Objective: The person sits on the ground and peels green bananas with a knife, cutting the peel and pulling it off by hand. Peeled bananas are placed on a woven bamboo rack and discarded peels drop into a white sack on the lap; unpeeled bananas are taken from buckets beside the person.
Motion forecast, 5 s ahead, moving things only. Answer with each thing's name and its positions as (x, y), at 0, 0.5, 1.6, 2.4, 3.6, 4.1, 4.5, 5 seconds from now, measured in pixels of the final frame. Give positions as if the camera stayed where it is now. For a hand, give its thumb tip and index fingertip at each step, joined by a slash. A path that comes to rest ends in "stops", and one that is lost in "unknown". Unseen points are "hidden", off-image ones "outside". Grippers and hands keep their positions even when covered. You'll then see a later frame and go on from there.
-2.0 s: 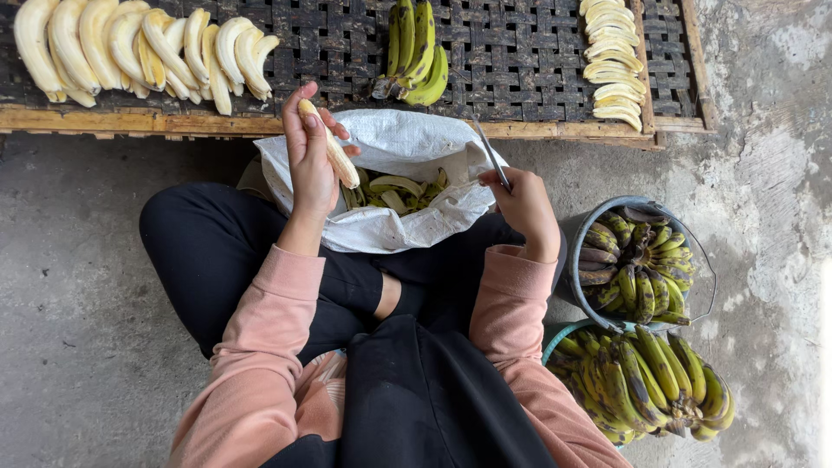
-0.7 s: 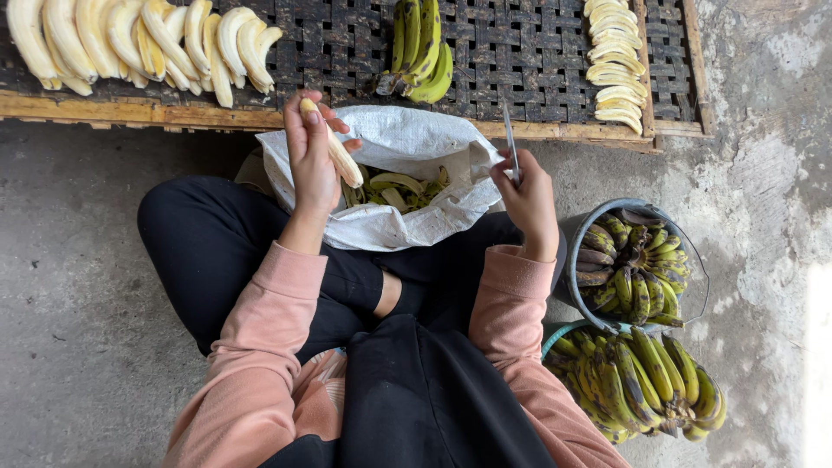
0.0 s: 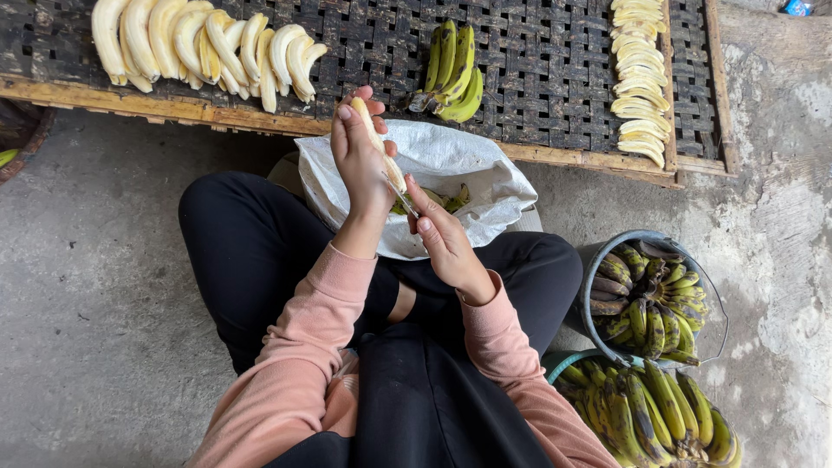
knife: (404, 203) (413, 201) (421, 186) (532, 153) (513, 177) (432, 183) (449, 185) (452, 194)
peeled banana: (378, 144) (385, 145) (428, 197) (259, 45) stops
single banana: hidden hidden hidden hidden (459, 93) (397, 157) (395, 162) (413, 168)
left hand: (342, 106)/(366, 90) (344, 107)/(370, 97) (400, 156)/(424, 149) (401, 35)/outside (464, 108)/(467, 76) (405, 174)/(415, 158) (406, 179)/(423, 160) (409, 177)/(412, 150)
right hand: (419, 221)/(411, 179) (424, 219)/(414, 179) (418, 206)/(429, 162) (525, 162)/(566, 136) (515, 179)/(532, 144) (434, 201)/(450, 165) (456, 181)/(441, 167) (469, 174)/(441, 178)

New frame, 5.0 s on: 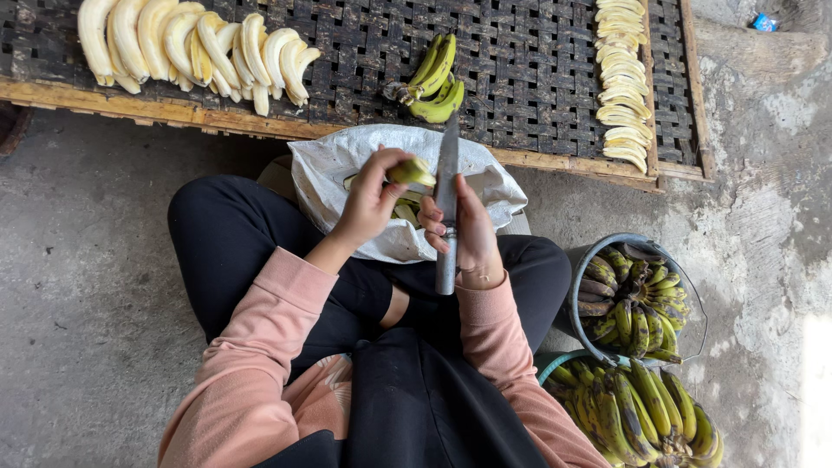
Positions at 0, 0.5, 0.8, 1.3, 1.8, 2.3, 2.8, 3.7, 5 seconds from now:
knife: (447, 198) (443, 199) (474, 184) (456, 199) (434, 198) (459, 185) (466, 176) (460, 181) (431, 191)
single banana: (408, 172) (321, 126) (426, 183) (307, 133) (395, 159) (400, 176) (392, 148) (421, 178) (390, 166)
left hand: (404, 181)/(407, 154) (317, 127)/(311, 100) (429, 201)/(429, 175) (309, 132)/(296, 107) (379, 155)/(391, 141) (398, 214)/(413, 187) (392, 176)/(405, 163) (413, 196)/(421, 166) (379, 162)/(383, 143)
right hand: (464, 178)/(436, 182) (452, 185)/(436, 171) (444, 180)/(443, 172) (435, 195)/(443, 172) (422, 190)/(423, 182) (459, 186)/(461, 169) (453, 184)/(456, 164) (431, 184)/(436, 176) (418, 192)/(424, 180)

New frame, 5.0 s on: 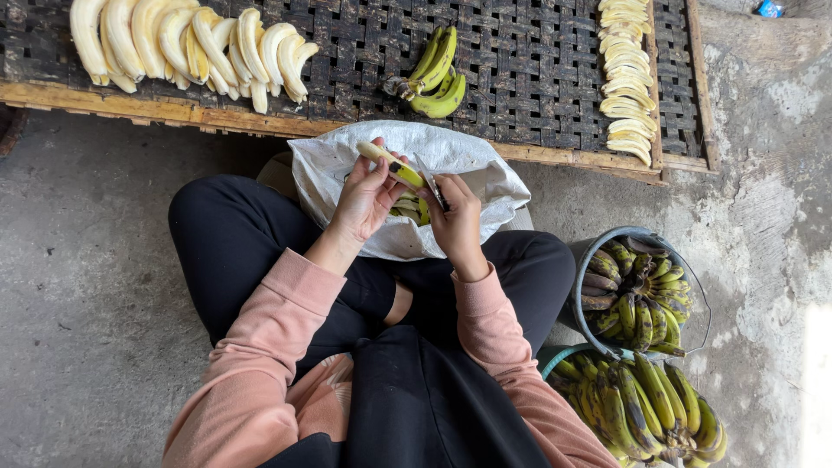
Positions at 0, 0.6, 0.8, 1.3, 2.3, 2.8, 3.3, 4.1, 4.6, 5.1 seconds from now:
knife: (434, 189) (464, 182) (445, 199) (448, 192) (475, 192) (486, 184) (453, 195) (432, 198) stops
single banana: (391, 164) (378, 161) (384, 164) (406, 172) (394, 156) (416, 176) (427, 173) (414, 124) (427, 129) (436, 149)
left hand: (380, 159)/(384, 139) (370, 149)/(385, 128) (378, 156)/(386, 130) (398, 167)/(409, 144) (399, 168)/(397, 141) (420, 184)/(425, 151) (402, 144)/(425, 141) (379, 78)/(406, 72) (395, 78)/(425, 74) (407, 94)/(433, 95)
right hand: (421, 190)/(427, 177) (452, 184)/(460, 172) (415, 210)/(424, 190) (432, 187)/(437, 184) (467, 196)/(460, 185) (447, 199)/(461, 168) (425, 198)/(442, 174) (441, 218)/(439, 176) (446, 218)/(444, 173) (445, 210)/(445, 167)

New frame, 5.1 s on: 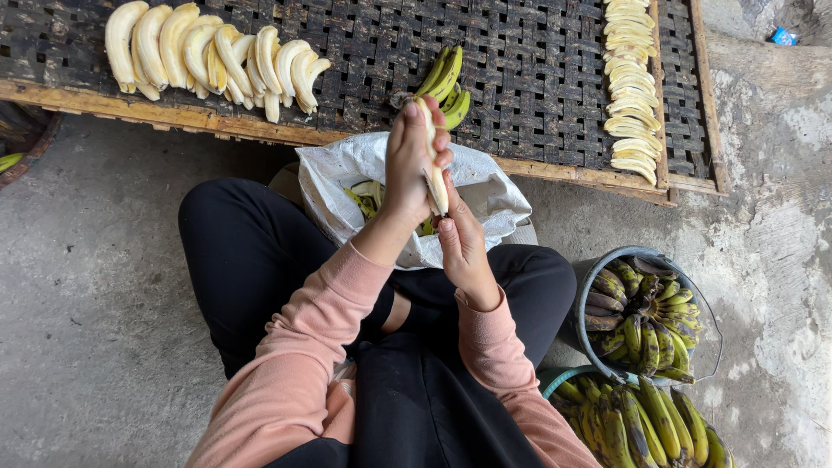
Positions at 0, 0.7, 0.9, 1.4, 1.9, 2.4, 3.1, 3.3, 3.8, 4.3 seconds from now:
knife: (435, 205) (437, 198) (416, 178) (501, 170) (554, 204) (548, 191) (445, 184) (434, 178) (435, 185) (439, 176)
single banana: (432, 156) (432, 201) (415, 195) (297, 59) (251, 39) stops
single banana: (456, 114) (456, 114) (456, 114) (456, 114) (451, 98) (452, 40) (396, 161) stops
left hand: (407, 104)/(433, 106) (417, 162)/(435, 154) (400, 159)/(422, 150) (311, 80)/(282, 51) (452, 112)/(471, 88) (464, 56)/(468, 59) (407, 182)/(419, 168) (408, 182)/(419, 170) (407, 177)/(418, 163) (412, 184)/(423, 168)
right hand: (442, 218)/(444, 177) (423, 206)/(437, 164) (421, 200)/(424, 160) (489, 167)/(532, 136) (579, 191)/(557, 174) (575, 184)/(547, 158) (442, 199)/(447, 165) (439, 196)/(441, 166) (437, 197)/(434, 172) (441, 189)/(442, 177)

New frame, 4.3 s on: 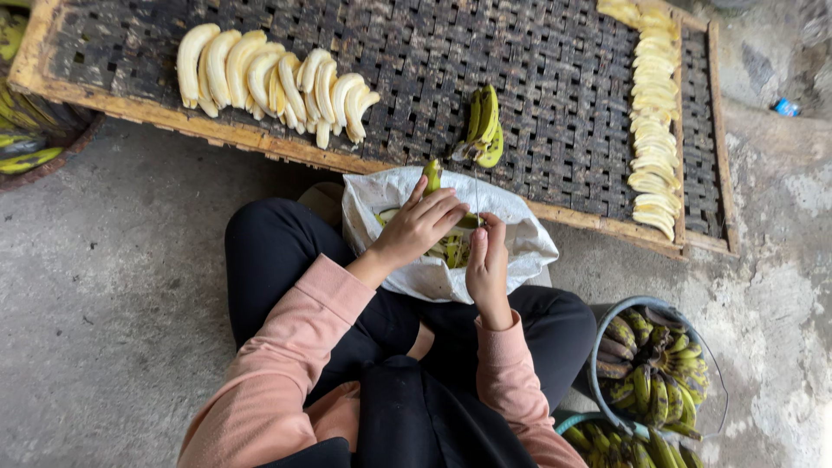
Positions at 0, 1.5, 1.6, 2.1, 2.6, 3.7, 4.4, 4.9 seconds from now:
knife: (478, 216) (487, 228) (484, 231) (510, 220) (506, 227) (502, 223) (507, 230) (525, 230)
single banana: (442, 196) (434, 184) (414, 166) (455, 222) (395, 174) (457, 222) (471, 211) (508, 212)
left hand: (449, 220)/(463, 206) (434, 193)/(442, 165) (423, 184)/(427, 156) (467, 235)/(465, 218) (390, 170)/(393, 154) (455, 210)/(460, 208) (448, 197)/(458, 183) (439, 208)/(453, 194)
right hand: (480, 229)/(480, 217) (462, 238)/(464, 233) (462, 242)/(463, 229) (478, 221)/(478, 217) (478, 226)/(476, 224) (475, 220)/(472, 217) (472, 232)/(477, 218) (504, 229)/(495, 217)

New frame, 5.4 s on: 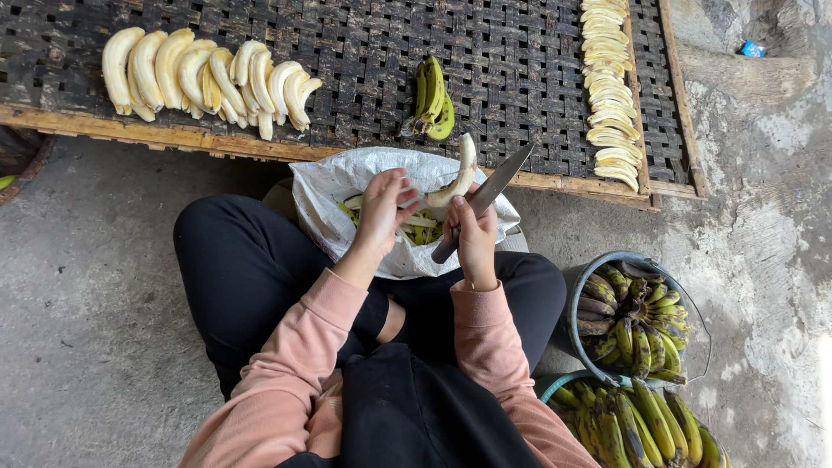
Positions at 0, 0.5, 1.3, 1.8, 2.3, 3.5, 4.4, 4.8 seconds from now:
knife: (484, 198) (492, 201) (496, 197) (455, 197) (485, 195) (401, 226) (404, 211) (413, 219)
single banana: (460, 175) (411, 184) (427, 197) (406, 165) (405, 177) (373, 165) (401, 202) (404, 224)
left hand: (405, 177)/(413, 182) (409, 174)/(410, 158) (417, 182)/(427, 168) (404, 161)/(402, 141) (416, 173)/(408, 152) (338, 134)/(361, 110) (373, 160)/(399, 161) (382, 190)/(402, 176)
right hand: (459, 199)/(458, 184) (452, 199)/(470, 180) (461, 193)/(461, 188) (426, 210)/(433, 184) (449, 202)/(452, 198) (414, 240)/(406, 204) (420, 229)/(415, 194) (412, 224)/(408, 192)

